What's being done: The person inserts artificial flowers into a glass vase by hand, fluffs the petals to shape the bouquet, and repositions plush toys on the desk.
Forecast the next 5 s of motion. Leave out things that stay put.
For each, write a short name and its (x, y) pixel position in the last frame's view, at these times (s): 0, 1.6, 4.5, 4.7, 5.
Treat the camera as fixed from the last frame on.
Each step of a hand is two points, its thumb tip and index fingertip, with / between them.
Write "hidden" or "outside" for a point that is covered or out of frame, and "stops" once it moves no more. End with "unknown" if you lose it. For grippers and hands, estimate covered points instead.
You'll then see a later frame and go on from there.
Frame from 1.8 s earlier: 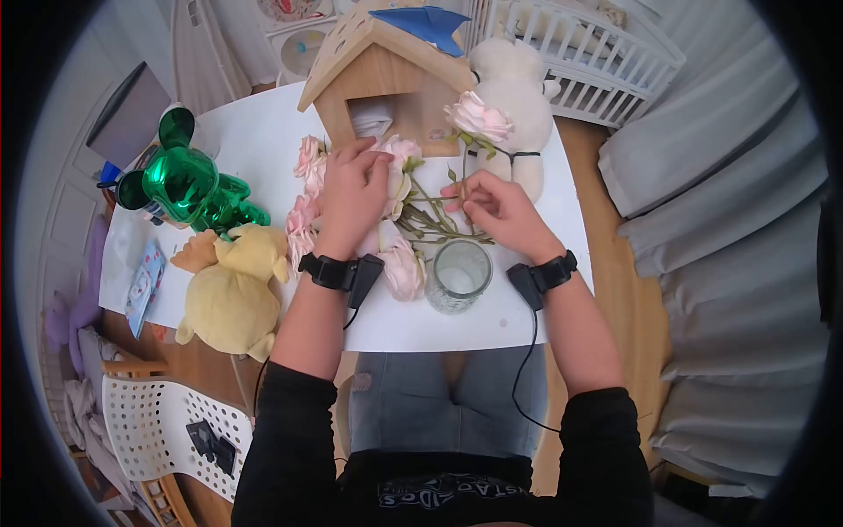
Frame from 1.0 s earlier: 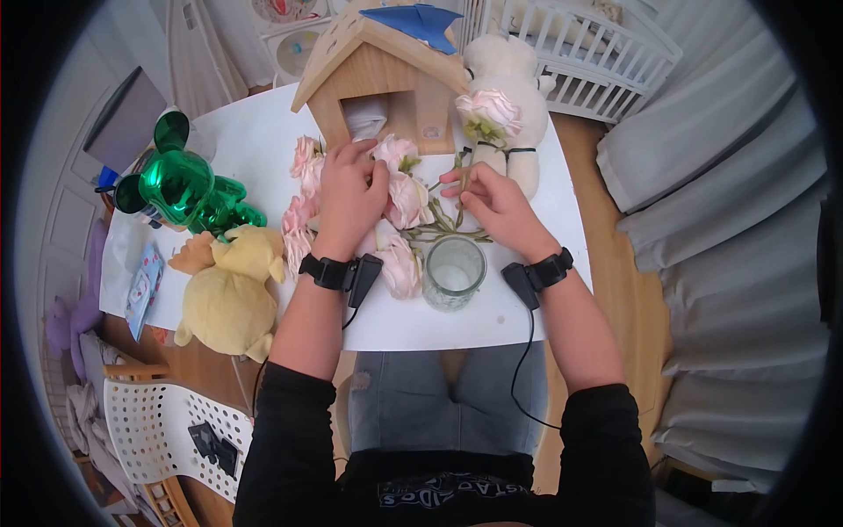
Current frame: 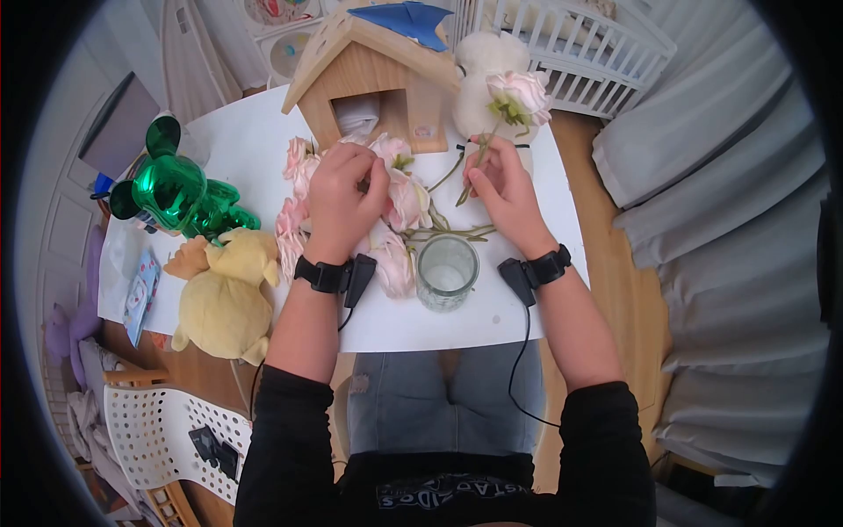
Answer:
pale pink artificial rose: (519, 96) (480, 103) stops

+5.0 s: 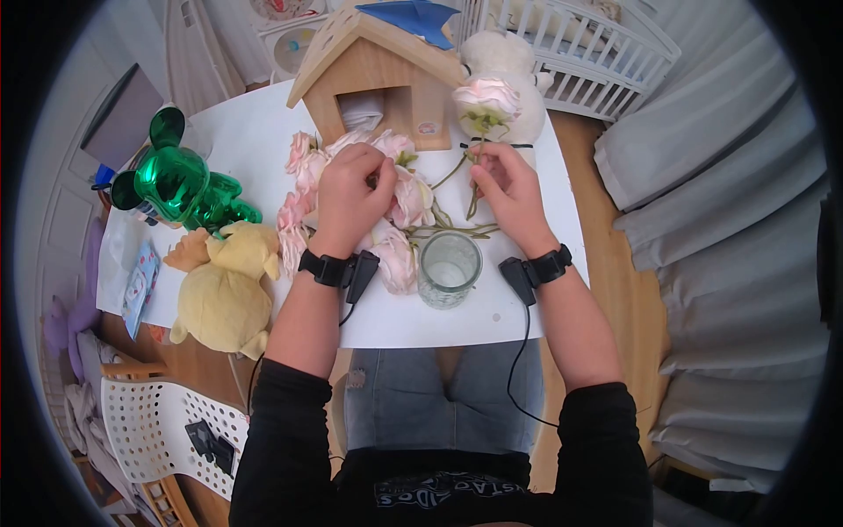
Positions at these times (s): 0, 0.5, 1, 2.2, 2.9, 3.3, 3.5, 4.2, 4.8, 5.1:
pale pink artificial rose: (486, 100) (482, 99) (467, 92) (459, 67) (452, 214) (454, 220) (459, 221) (415, 214) (398, 201) (401, 193)
pale pink artificial rose: (411, 199) (411, 199) (411, 199) (411, 199) (411, 199) (411, 199) (411, 199) (536, 124) (629, 138) (599, 100)
left hand: (388, 162)/(385, 166) (388, 162)/(385, 166) (376, 161)/(375, 162) (465, 280)/(437, 222) (470, 282)/(430, 220) (461, 276)/(454, 238) (459, 266)/(460, 234) (449, 241)/(477, 235) (435, 221)/(480, 237) (432, 216)/(474, 231)
right hand: (474, 172)/(473, 154) (479, 168)/(473, 151) (489, 162)/(478, 140) (444, 226)/(470, 157) (472, 167)/(469, 155) (443, 210)/(436, 186) (436, 207)/(435, 190) (492, 145)/(488, 141) (520, 168)/(545, 96) (520, 168)/(591, 58)

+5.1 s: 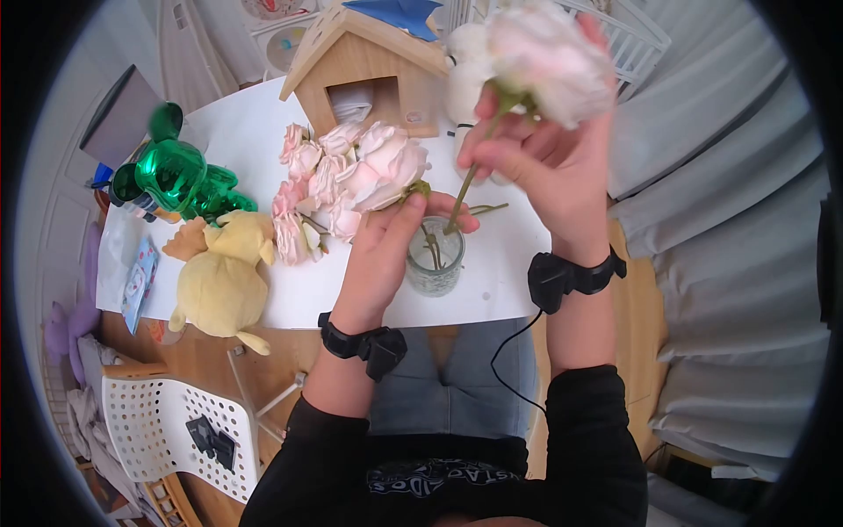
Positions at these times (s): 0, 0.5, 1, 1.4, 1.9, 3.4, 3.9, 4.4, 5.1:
pale pink artificial rose: (386, 171) (385, 166) (364, 204) (368, 211) (372, 213) (363, 212) (364, 209) (369, 184) (331, 151)
pale pink artificial rose: (551, 63) (457, 164) (440, 176) (434, 177) (430, 177) (422, 169) (425, 171) (475, 150) (433, 126)
pale pink artificial rose: (342, 217) (342, 217) hidden hidden hidden (526, 105) (527, 107) (521, 106) (518, 108)
left hand: (414, 190)/(457, 205) (418, 201)/(448, 190) (438, 225)/(457, 209) (426, 227)/(436, 202) (428, 227)/(443, 211) (421, 210)/(458, 197) (425, 207)/(461, 197) (447, 209)/(439, 175) (426, 187)/(430, 182)
right hand: (491, 137)/(554, 34) (449, 184)/(463, 112) (455, 164)/(447, 151) (433, 212)/(394, 191) (428, 206)/(393, 186) (468, 159)/(473, 130) (473, 150)/(465, 142) (473, 155)/(466, 140) (475, 144)/(460, 152)

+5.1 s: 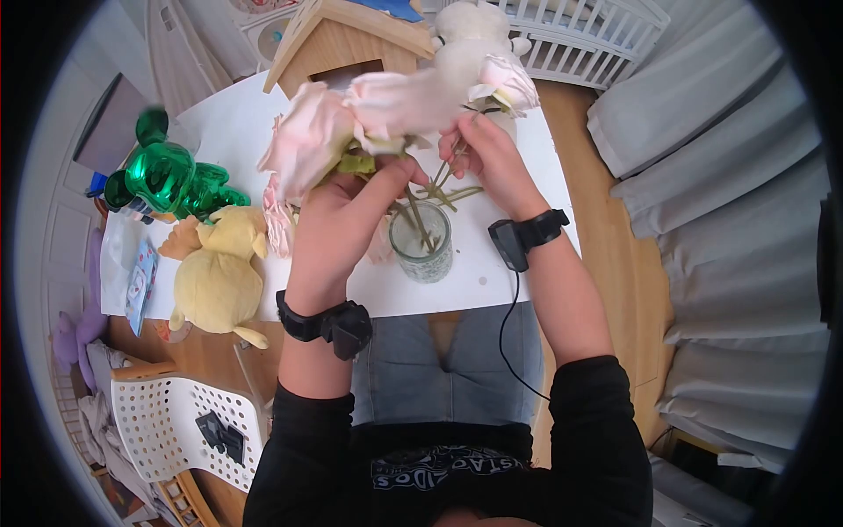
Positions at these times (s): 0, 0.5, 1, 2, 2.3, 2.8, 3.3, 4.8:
pale pink artificial rose: (307, 141) (321, 148) (325, 159) (342, 193) (378, 259) (401, 289) (418, 300) (377, 266)
pale pink artificial rose: (402, 105) (394, 100) (395, 114) (393, 140) (374, 175) (363, 207) (367, 218) (378, 179)
pale pink artificial rose: (507, 84) (519, 86) (473, 54) (474, 158) (448, 205) (454, 194) (463, 205) (466, 218)
pale pink artificial rose: (357, 127) (357, 127) (357, 127) (357, 127) (357, 127) (357, 127) (357, 127) (746, 211)
left hand: (406, 171)/(412, 166) (405, 168)/(402, 165) (400, 177)/(407, 167) (404, 207)/(420, 182) (392, 251)/(386, 208) (372, 262)/(383, 228) (360, 258)/(367, 226) (354, 257)/(349, 226)
right hand: (464, 123)/(448, 133) (488, 105)/(464, 113) (428, 137)/(427, 152) (438, 180)/(466, 102) (432, 231)/(417, 163) (462, 131)/(449, 112) (416, 179)/(410, 170) (672, 236)/(666, 202)

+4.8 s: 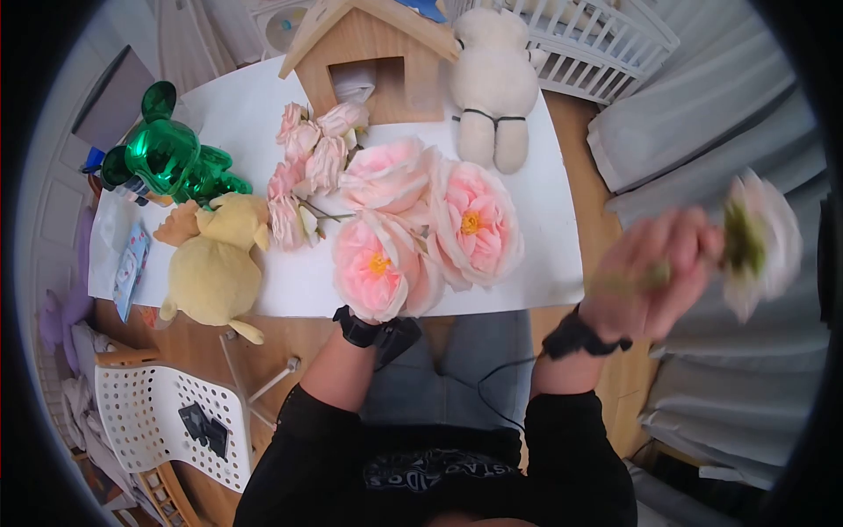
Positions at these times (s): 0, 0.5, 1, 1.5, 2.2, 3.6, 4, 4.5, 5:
pale pink artificial rose: (382, 266) (366, 232) (371, 231) (381, 257) hidden hidden hidden hidden (341, 277)
pale pink artificial rose: (389, 178) (384, 159) (388, 160) (380, 168) hidden hidden hidden hidden (343, 187)
pale pink artificial rose: (474, 224) (459, 175) (446, 164) (448, 157) hidden hidden hidden hidden (431, 168)
pale pink artificial rose: (760, 245) (617, 219) (491, 235) (438, 272) (415, 289) hidden hidden hidden (445, 251)
pale pink artificial rose: hidden hidden hidden hidden hidden (445, 90) (505, 69) (539, 73) (538, 72)
left hand: (359, 255)/(355, 223) (404, 242)/(393, 201) (412, 256)/(409, 210) (405, 255)/(398, 213) unknown
right hand: (685, 257)/(682, 226) (501, 217)/(510, 190) (458, 241)/(481, 199) (445, 270)/(469, 213) (489, 342)/(488, 242) (440, 158)/(441, 126) (478, 120)/(486, 98) (484, 121)/(498, 90) (472, 126)/(494, 93)

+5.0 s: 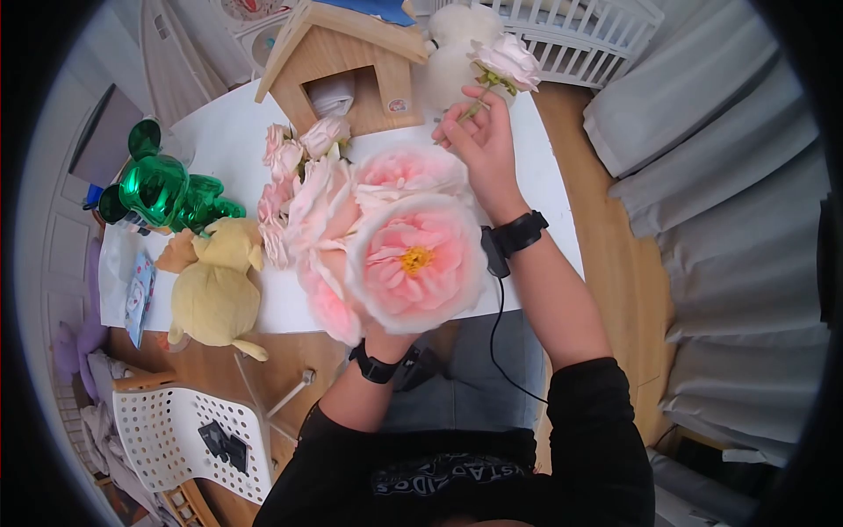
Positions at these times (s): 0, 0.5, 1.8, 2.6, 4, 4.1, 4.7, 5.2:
pale pink artificial rose: (329, 292) (385, 287) (360, 248) (340, 257) (356, 257) (345, 255) (340, 256) (364, 256)
pale pink artificial rose: (323, 204) (335, 216) (314, 186) (318, 203) (329, 185) (323, 184) (324, 177) (334, 178)
pale pink artificial rose: (408, 175) (396, 163) (384, 154) (378, 160) (399, 154) (397, 155) (400, 156) (416, 152)
pale pink artificial rose: (415, 261) (458, 235) (444, 173) hidden (464, 203) (458, 207) (459, 215) (469, 207)
pale pink artificial rose: (507, 62) (605, 71) (580, 196) (417, 297) (449, 283) (436, 288) (429, 297) (456, 288)
left hand: (419, 281)/(414, 249) (424, 278)/(416, 241) (405, 260)/(398, 228) (406, 285)/(393, 217) (410, 297)/(407, 246) (400, 301)/(397, 248) (399, 298)/(401, 251) (403, 296)/(408, 249)
right hand: (447, 127)/(466, 90) (519, 115)/(544, 89) (427, 233)/(441, 233) (417, 332)/(409, 299) (440, 169)/(429, 148) (422, 191)/(406, 168) (419, 210)/(404, 187) (410, 176)/(395, 160)

